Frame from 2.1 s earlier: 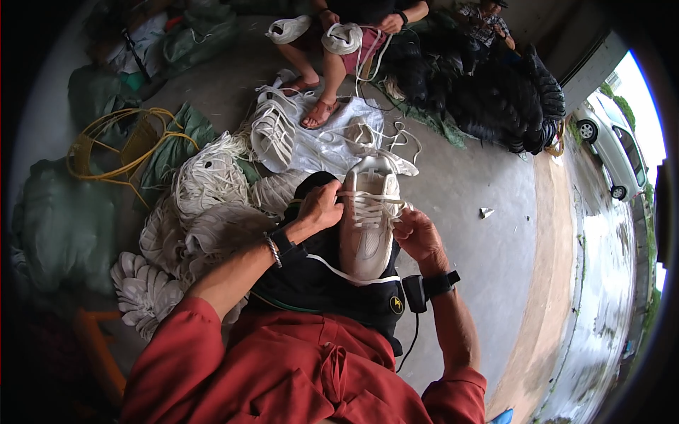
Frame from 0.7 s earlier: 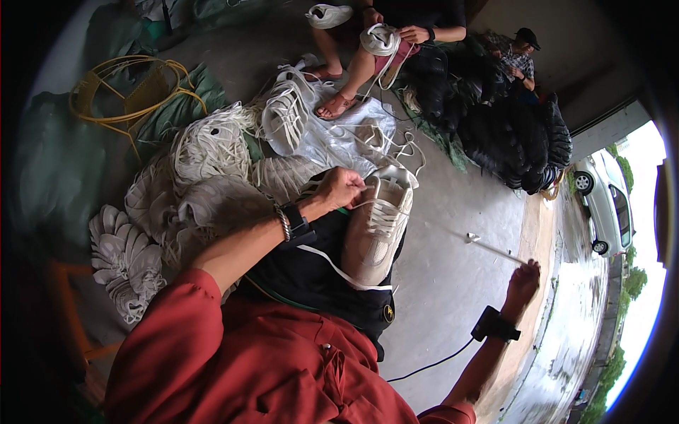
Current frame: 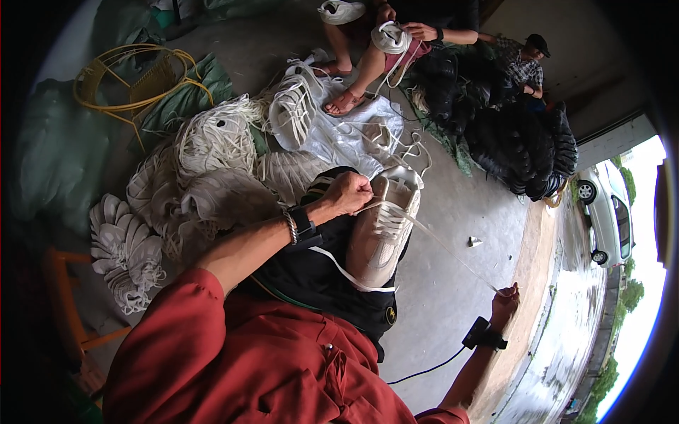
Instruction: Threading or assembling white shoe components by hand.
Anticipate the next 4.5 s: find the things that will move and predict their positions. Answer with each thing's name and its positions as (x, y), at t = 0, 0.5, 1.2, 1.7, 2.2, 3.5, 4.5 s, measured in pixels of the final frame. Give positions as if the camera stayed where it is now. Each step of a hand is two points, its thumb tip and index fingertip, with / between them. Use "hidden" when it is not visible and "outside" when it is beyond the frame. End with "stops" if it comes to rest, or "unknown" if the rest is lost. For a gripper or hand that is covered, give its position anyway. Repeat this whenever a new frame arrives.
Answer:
white shoelace: (407, 217) (393, 218) (390, 218) (386, 217) (392, 217) (378, 174) (392, 201)
left hand: (372, 194)/(368, 200) (376, 191)/(372, 192) (372, 189)/(378, 183) (377, 195)/(376, 187) (410, 298)/(408, 293) (346, 154)/(345, 158) (287, 130)/(290, 132)
right hand: (517, 287)/(516, 284) (437, 231)/(431, 232) (416, 214)/(414, 217) (411, 209)/(414, 213) (411, 209)/(411, 192) (378, 210)/(376, 199) (473, 191)/(464, 189)

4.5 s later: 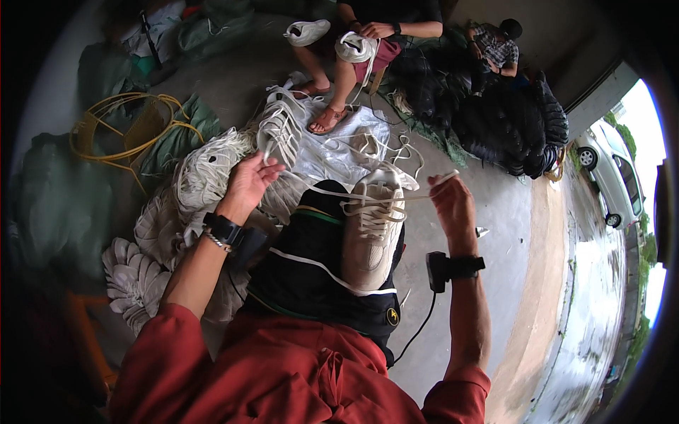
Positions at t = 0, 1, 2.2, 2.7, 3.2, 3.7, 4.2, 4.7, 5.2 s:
white laced shoe upper: (373, 230) (365, 230) (371, 253) (370, 242) (364, 234) (373, 230) (372, 220) (372, 236) (371, 236)
white shoelace: (371, 204) (384, 212) hidden hidden hidden (382, 209) (370, 209) (374, 221) (373, 219)
left hand: (262, 155)/(266, 156) (353, 195)/(350, 198) (378, 198)/(370, 171) (368, 192)/(365, 188) (353, 192)/(360, 184) (389, 191)/(392, 180) (409, 254)/(406, 254) (384, 203)/(392, 203) (386, 189)/(384, 190)
right hand: (453, 177)/(443, 178) (460, 200)/(455, 199) (381, 194)/(382, 192) (380, 191)/(379, 189) (365, 194)/(368, 195) (404, 192)/(405, 189) (399, 204)/(396, 205) (399, 200)/(399, 201) (396, 202)/(395, 196)

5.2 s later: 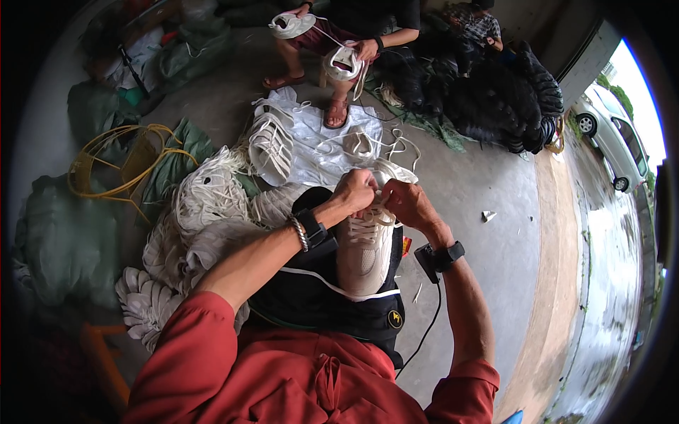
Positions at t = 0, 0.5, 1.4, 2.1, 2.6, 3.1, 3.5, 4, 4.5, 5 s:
white laced shoe upper: (366, 238) (366, 238) (363, 238) (363, 238) (365, 238) (366, 238) (377, 234) (440, 232) (477, 240) (384, 249)
white shoelace: (368, 220) (361, 212) (363, 214) (366, 217) (369, 215) (364, 211) (383, 213) stops
stack of white unlaced shoe uppers: hidden hidden hidden hidden hidden hidden hidden (381, 242) (326, 164) (343, 193)
left hand: (376, 189)/(375, 190) (299, 166)/(297, 171) (319, 204)/(320, 212) (332, 218)/(333, 220) (345, 196)/(337, 210) (323, 192)/(325, 205) (331, 203)/(334, 210) (376, 220)/(364, 203) (290, 147)/(302, 139) (306, 154)/(317, 152)
right hand: (388, 201)/(386, 195) (389, 201)/(386, 195) (402, 201)/(394, 205) (395, 212)/(393, 220) (393, 199)/(389, 208) (397, 189)/(396, 187) (404, 190)/(403, 192) (453, 226)/(442, 218) (496, 238)/(484, 227) (401, 198)/(398, 200)

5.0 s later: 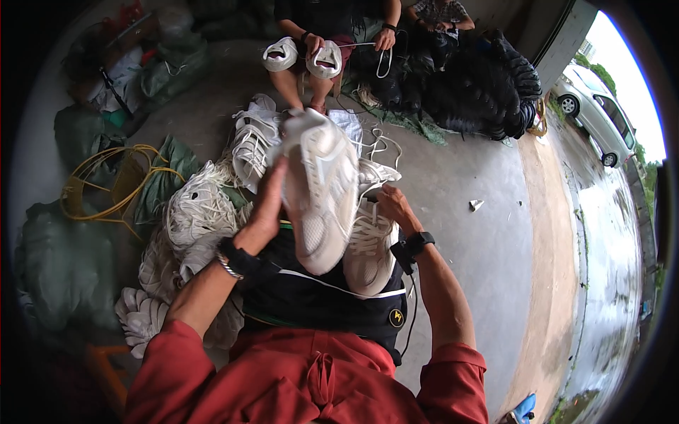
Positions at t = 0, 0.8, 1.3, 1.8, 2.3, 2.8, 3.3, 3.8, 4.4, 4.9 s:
stack of white unlaced shoe uppers: (320, 193) (370, 239) (367, 238) (363, 235) (343, 241) (346, 239) (353, 234) (348, 233) (342, 243) (353, 240)
left hand: (281, 158)/(293, 156) (367, 214)/(353, 193) (309, 206)/(305, 201) (294, 183)/(289, 174) (311, 232)/(298, 198) (326, 251)/(330, 258) (330, 259)/(339, 250) (327, 262)/(327, 248) (335, 220)/(333, 187) (309, 282)/(311, 277)
right hand: (383, 194)/(381, 196) (388, 193)/(398, 177) (388, 195)/(396, 178) (375, 198)/(386, 178) (354, 198)/(366, 187) (356, 197)/(363, 186) (376, 195)/(381, 179) (358, 202)/(367, 181) (341, 206)/(353, 188) (385, 291)/(385, 277)

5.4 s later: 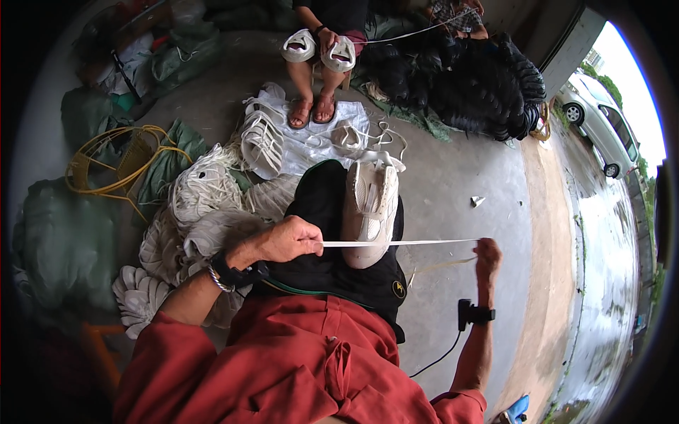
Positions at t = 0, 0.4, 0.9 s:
left hand: (321, 247)/(318, 250) (349, 232)/(348, 237) (319, 228)/(317, 236)
right hand: (482, 245)/(480, 244) (421, 236)/(417, 224) (457, 247)/(451, 252)

